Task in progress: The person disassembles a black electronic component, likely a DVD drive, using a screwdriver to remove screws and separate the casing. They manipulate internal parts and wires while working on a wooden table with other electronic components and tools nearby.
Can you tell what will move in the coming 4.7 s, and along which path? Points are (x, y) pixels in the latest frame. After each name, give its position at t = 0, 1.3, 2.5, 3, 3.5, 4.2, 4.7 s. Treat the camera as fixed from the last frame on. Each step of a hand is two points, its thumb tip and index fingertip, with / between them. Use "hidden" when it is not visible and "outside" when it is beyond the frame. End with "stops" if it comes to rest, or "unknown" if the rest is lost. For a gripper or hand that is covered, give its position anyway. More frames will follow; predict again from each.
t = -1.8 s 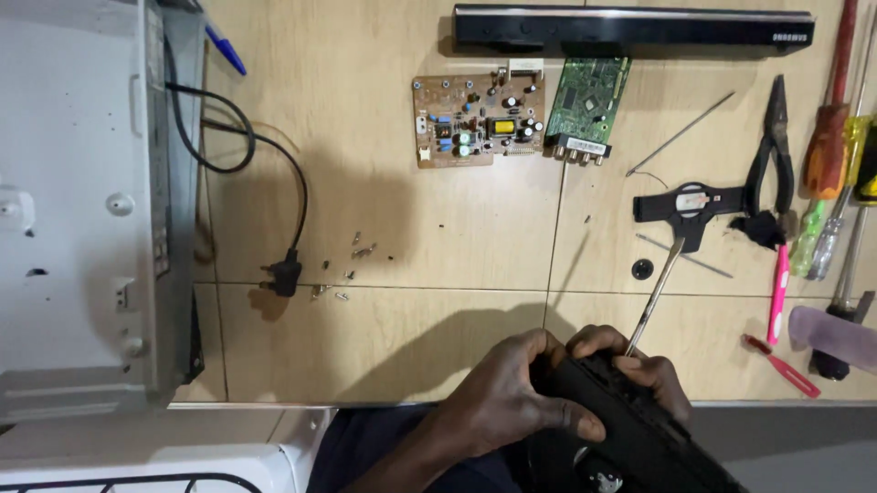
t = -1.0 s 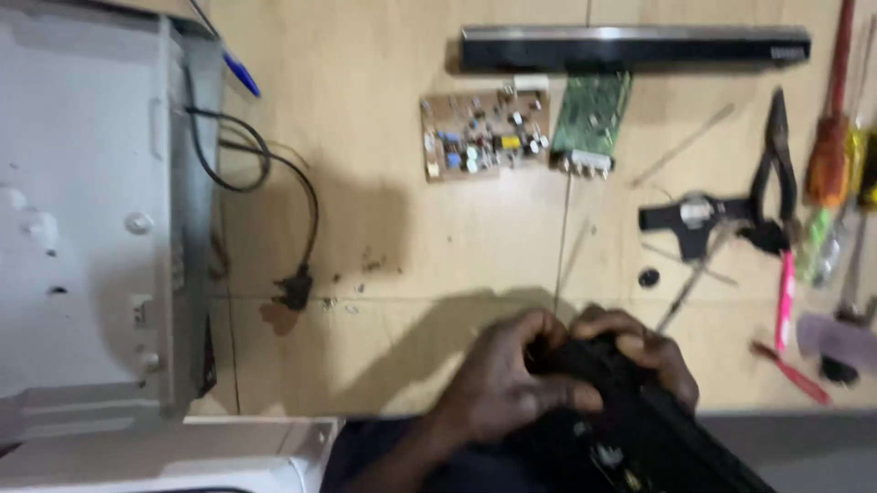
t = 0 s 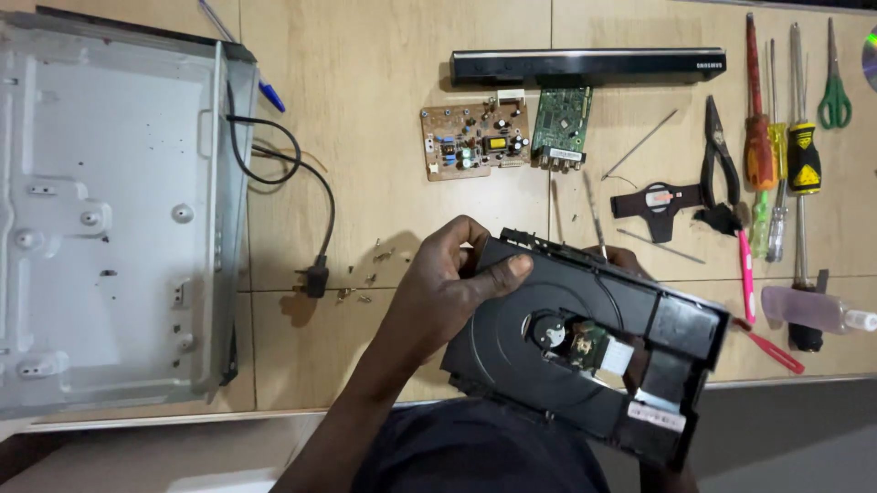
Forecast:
black DVD drive mechanism: (586, 345) (525, 345) (536, 408) (571, 402) (616, 397) (605, 395) (588, 427)
yellow-handled screwdriver: (603, 249) (570, 268) stops
left hand: (521, 259)/(495, 262) (540, 342)/(512, 333) (541, 340)/(559, 340) (605, 326)/(586, 352) (670, 445)/(633, 367) (677, 386)/(627, 365) (651, 401)/(613, 399)
right hand: (592, 246)/(585, 244) (518, 387)/(552, 366) (542, 396)/(541, 365) (575, 405)/(568, 380) (603, 463)/(620, 425) (569, 421)/(602, 407) (551, 453)/(601, 468)

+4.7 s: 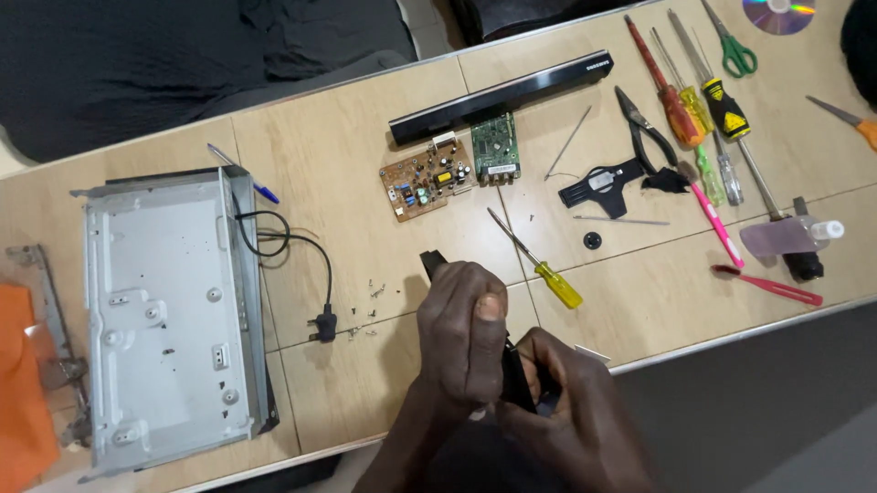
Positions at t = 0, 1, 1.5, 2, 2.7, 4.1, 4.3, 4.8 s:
black DVD drive mechanism: (502, 353) (499, 368) (514, 373) (509, 360) (510, 360) (539, 270) (568, 256) (614, 249)
left hand: (489, 298)/(497, 319) (485, 300)/(500, 332) (503, 309)/(515, 338) (490, 277)/(527, 324) (525, 282)/(528, 335) (502, 341)/(508, 292) (523, 367)/(508, 287) (526, 387)/(529, 289)
right hand: (505, 397)/(544, 397) (490, 411)/(548, 415) (505, 420)/(551, 426) (507, 397)/(521, 359) (523, 403)/(542, 389) (532, 381)/(525, 354) (572, 379)/(542, 363) (541, 397)/(530, 387)

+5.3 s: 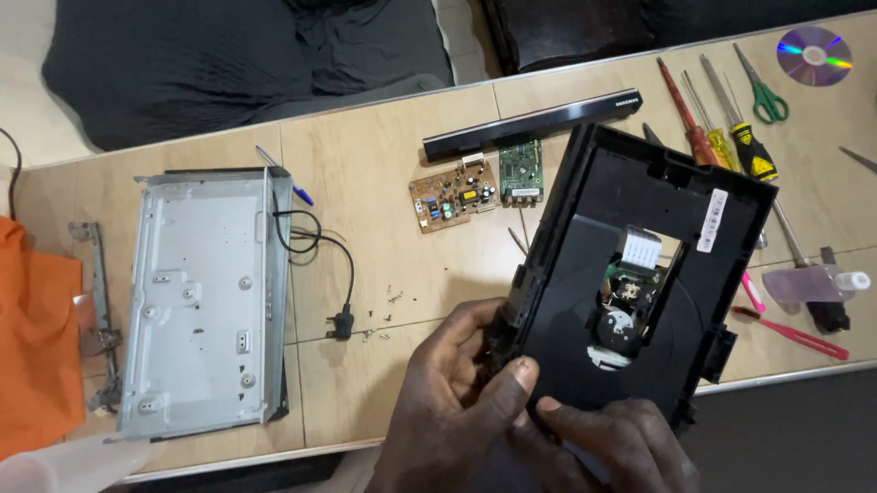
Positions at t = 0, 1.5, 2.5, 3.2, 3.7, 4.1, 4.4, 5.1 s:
black DVD drive mechanism: (633, 281) (564, 277) (490, 334) (499, 338) (496, 335) (491, 335) (493, 337) (496, 331)
yellow-handled screwdriver: (519, 242) (519, 242) (519, 242) (527, 270) (452, 271) (433, 264) (423, 258) (421, 277)
left hand: (528, 364)/(529, 316) (471, 323)/(492, 287) (431, 298)/(439, 293) (451, 304)/(445, 293) (464, 307)/(435, 283) (466, 312)/(445, 283) (462, 317)/(451, 285) (459, 313)/(459, 288)
right hand: (523, 408)/(511, 414) (723, 335)/(747, 338) (597, 333)/(582, 339) (596, 320)/(595, 304) (547, 341)/(540, 320) (528, 310)/(527, 309) (520, 304)/(523, 313) (497, 365)/(506, 337)

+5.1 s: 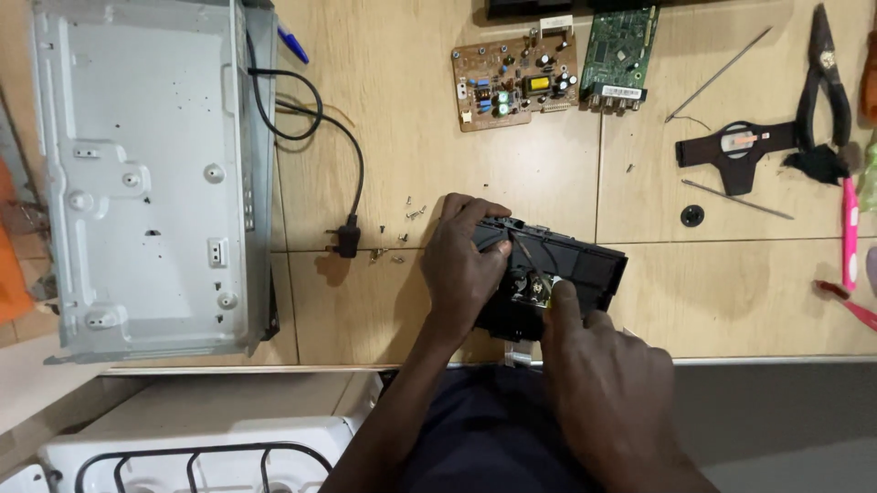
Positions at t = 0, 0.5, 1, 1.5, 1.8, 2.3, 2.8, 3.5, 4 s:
black DVD drive mechanism: (548, 282) (547, 280) (543, 284) (545, 285) (544, 282) (543, 282) (540, 283) (546, 277) (529, 274)
yellow-handled screwdriver: (544, 281) (536, 286) (561, 282) (562, 268) (538, 265) (541, 273) (545, 260) (515, 281) (533, 256)
left hand: (503, 251)/(508, 218) (504, 249)/(505, 219) (503, 251)/(504, 220) (500, 248)/(504, 221) (507, 243)/(507, 219) (499, 252)/(505, 221) (506, 251)/(506, 219) (503, 246)/(507, 217) (488, 240)/(501, 207)
right hand: (547, 330)/(562, 294) (528, 341)/(553, 294) (580, 340)/(579, 297) (574, 290)/(580, 279) (570, 321)/(561, 283) (551, 299)/(559, 285) (558, 282)/(561, 266) (523, 348)/(536, 279) (559, 294)/(537, 243)

